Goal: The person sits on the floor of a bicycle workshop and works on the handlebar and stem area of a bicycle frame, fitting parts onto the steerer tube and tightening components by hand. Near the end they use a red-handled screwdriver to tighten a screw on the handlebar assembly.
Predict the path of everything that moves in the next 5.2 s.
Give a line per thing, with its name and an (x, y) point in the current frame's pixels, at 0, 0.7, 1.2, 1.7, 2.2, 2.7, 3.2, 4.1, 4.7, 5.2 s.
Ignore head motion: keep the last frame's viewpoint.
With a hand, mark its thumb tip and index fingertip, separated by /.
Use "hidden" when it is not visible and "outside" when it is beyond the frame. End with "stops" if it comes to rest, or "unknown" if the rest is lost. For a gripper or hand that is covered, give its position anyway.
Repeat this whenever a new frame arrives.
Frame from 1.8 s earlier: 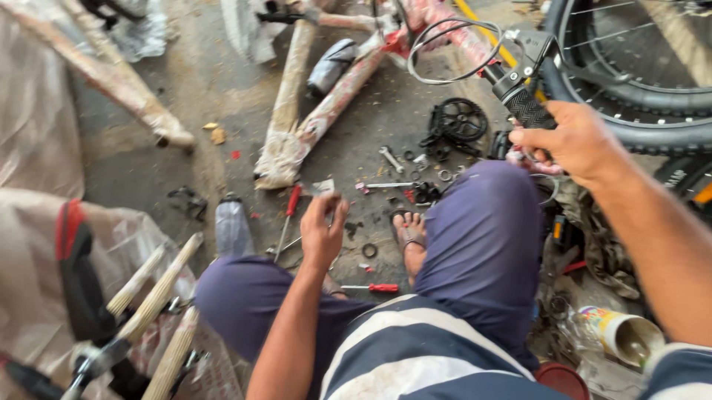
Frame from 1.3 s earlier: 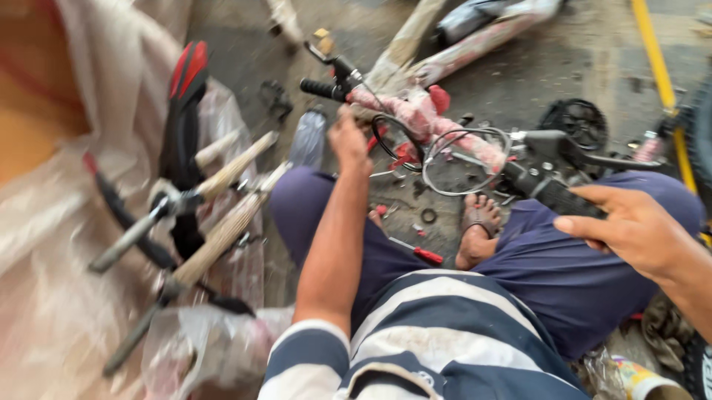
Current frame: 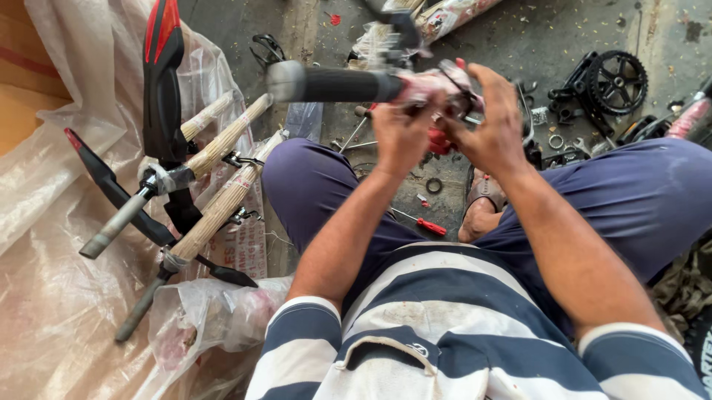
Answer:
pink-wrapped handlebar with stem and black grips: (428, 94) (445, 90) (426, 103) (468, 110) (491, 110) (500, 107) (499, 107) (452, 98) (434, 85) (443, 95)
left hand: (445, 97)/(440, 90) (456, 98)/(460, 60) (431, 113)/(433, 96) (459, 120)/(464, 91) (483, 117)/(484, 97) (493, 114)/(488, 98) (490, 119)/(487, 93) (460, 111)/(454, 82) (442, 87)/(429, 71) (456, 101)/(441, 78)
right hand: (452, 113)/(473, 80) (431, 109)/(434, 103) (467, 108)/(467, 76) (453, 114)/(473, 83) (487, 102)/(503, 92) (494, 100)/(508, 90) (490, 103)/(502, 99) (443, 124)/(447, 103) (441, 110)/(457, 85) (444, 124)/(448, 115)

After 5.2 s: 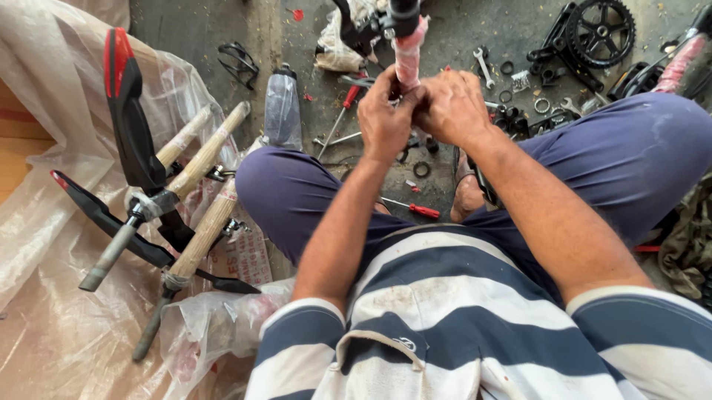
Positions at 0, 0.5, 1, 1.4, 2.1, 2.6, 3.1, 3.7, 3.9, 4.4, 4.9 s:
pink-wrapped handlebar with stem and black grips: (409, 80) (447, 88) (485, 93) (491, 92) (497, 84) (486, 76) (434, 82) (450, 68) (445, 80) (414, 103) (397, 98)
left hand: (422, 85)/(403, 63) (455, 102)/(450, 91) (493, 116)/(480, 103) (497, 119)/(486, 95) (498, 113)/(485, 81) (492, 90)/(480, 63) (462, 51)/(448, 55) (475, 52)/(448, 59) (462, 90)/(453, 74) (425, 101)/(424, 93) (409, 98)/(406, 93)
right hand: (417, 109)/(420, 99) (457, 119)/(451, 93) (464, 84)/(481, 82) (463, 102)/(485, 78) (471, 94)/(483, 67) (454, 130)/(450, 104) (432, 122)/(439, 116) (435, 115)/(434, 97) (441, 124)/(441, 94) (511, 84)/(520, 44) (641, 32)/(657, 15)

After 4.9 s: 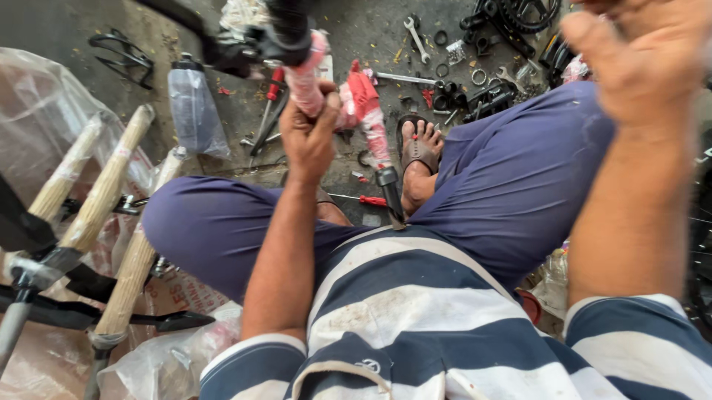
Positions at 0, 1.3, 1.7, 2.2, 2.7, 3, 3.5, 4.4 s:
pink-wrapped handlebar with stem and black grips: (320, 100) (299, 119) (329, 98) (354, 96) (339, 109) (339, 108) (345, 105) (346, 105)
small black clamp bracket: hidden (521, 49) (559, 5) (384, 119) (369, 122) (349, 133) (350, 135) (352, 142)
left hand: (334, 100)/(330, 94) (314, 104)/(308, 115) (340, 105)/(331, 103) (359, 116)/(337, 85) (369, 158)/(330, 120) (366, 153)/(330, 113) (367, 159)/(339, 124) (361, 159)/(340, 119)
right hand: (569, 25)/(583, 5) (509, 40)/(511, 39) (572, 24)/(558, 11) (390, 121)/(380, 107) (376, 119)/(365, 112) (364, 131)/(354, 114) (367, 141)/(358, 132) (365, 148)/(353, 128)

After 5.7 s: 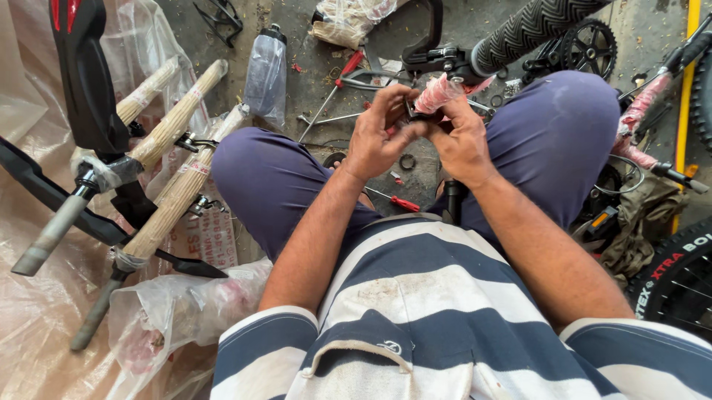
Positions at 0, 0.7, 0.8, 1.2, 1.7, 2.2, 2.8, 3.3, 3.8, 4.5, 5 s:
pink-wrapped handlebar with stem and black grips: (432, 100) (425, 92) (425, 91) (411, 87) (410, 80) (399, 79) (414, 92) (406, 91) (381, 91) (408, 72) (421, 71)
small black clamp bracket: (412, 109) (408, 111) (409, 108) (399, 110) (398, 102) (392, 100) (394, 106) (396, 111) (366, 106) (393, 96) (397, 99)
left hand: (424, 126)/(410, 90) (429, 118)/(416, 84) (428, 115)/(415, 81) (421, 107)/(399, 85) (417, 103)/(399, 87) (421, 89)/(398, 83) (431, 107)/(411, 79) (415, 111)/(405, 92) (382, 117)/(377, 101) (415, 107)/(398, 80) (427, 102)/(406, 83)
right hand: (422, 125)/(420, 102) (442, 116)/(419, 104) (442, 111)/(420, 102) (439, 90)/(421, 67) (432, 114)/(420, 84) (418, 113)/(405, 81) (436, 105)/(420, 84) (434, 109)/(414, 73) unknown

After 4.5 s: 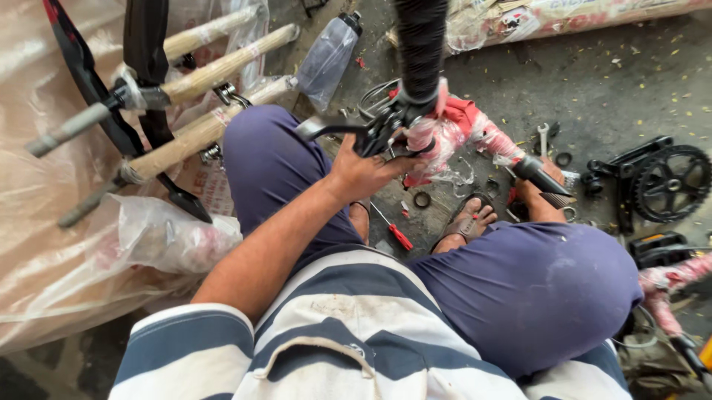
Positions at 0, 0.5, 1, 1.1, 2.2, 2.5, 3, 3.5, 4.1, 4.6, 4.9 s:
pink-wrapped handlebar with stem and black grips: (428, 131) (436, 139) (443, 141) (444, 140) (444, 155) (445, 152) (447, 158) (431, 159) stops
small black clamp bracket: (403, 148) (402, 154) (418, 162) (421, 163) (422, 173) (425, 172) (426, 173) (410, 176) stops
small metal screw: hidden hidden (436, 174) (436, 176) (422, 185) (426, 184) hidden hidden hidden hidden hidden
left hand: (419, 168)/(415, 134) (428, 171)/(418, 143) (431, 181)/(416, 153) (432, 182)/(419, 154) (418, 195)/(422, 160) (417, 179)/(425, 159) (421, 179)/(426, 160) (419, 193)/(417, 169) (421, 186)/(412, 161) (420, 189)/(417, 157) (416, 191)/(417, 156)
right hand: (505, 177)/(506, 169) (683, 276)/(693, 258) (442, 185)/(464, 174) (440, 183)/(461, 168) (426, 184)/(439, 163) (430, 185)/(434, 171) (443, 184)/(465, 157) (452, 184)/(460, 164) (449, 180)/(456, 160) (444, 185)/(455, 163) (438, 185)/(451, 159)

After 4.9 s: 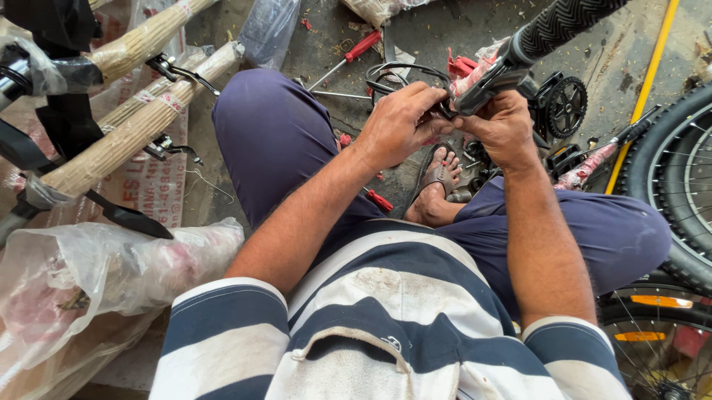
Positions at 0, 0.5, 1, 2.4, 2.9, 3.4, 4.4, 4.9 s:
pink-wrapped handlebar with stem and black grips: (465, 89) (456, 85) (442, 82) (424, 66) (443, 68) (445, 73) (452, 89) (459, 88)
small black clamp bracket: (444, 109) (432, 109) hidden (398, 88) (421, 89) (424, 94) hidden hidden
small red-handled screwdriver: (373, 196) (373, 196) (373, 196) (412, 181) (496, 142) (495, 144) (488, 163) (490, 162)
left hand: (449, 126)/(446, 93) (447, 117)/(439, 89) (433, 105)/(423, 87) (412, 100)/(405, 83) (431, 100)/(425, 79) (434, 105)/(422, 87) (432, 117)/(420, 99) (430, 120)/(429, 103)
right hand: (455, 122)/(463, 95) (445, 133)/(452, 92) (434, 123)/(446, 85) (421, 198)/(417, 183) (486, 158)/(493, 135) (487, 159)/(494, 137) (482, 171)/(483, 155) (485, 181)/(492, 163)

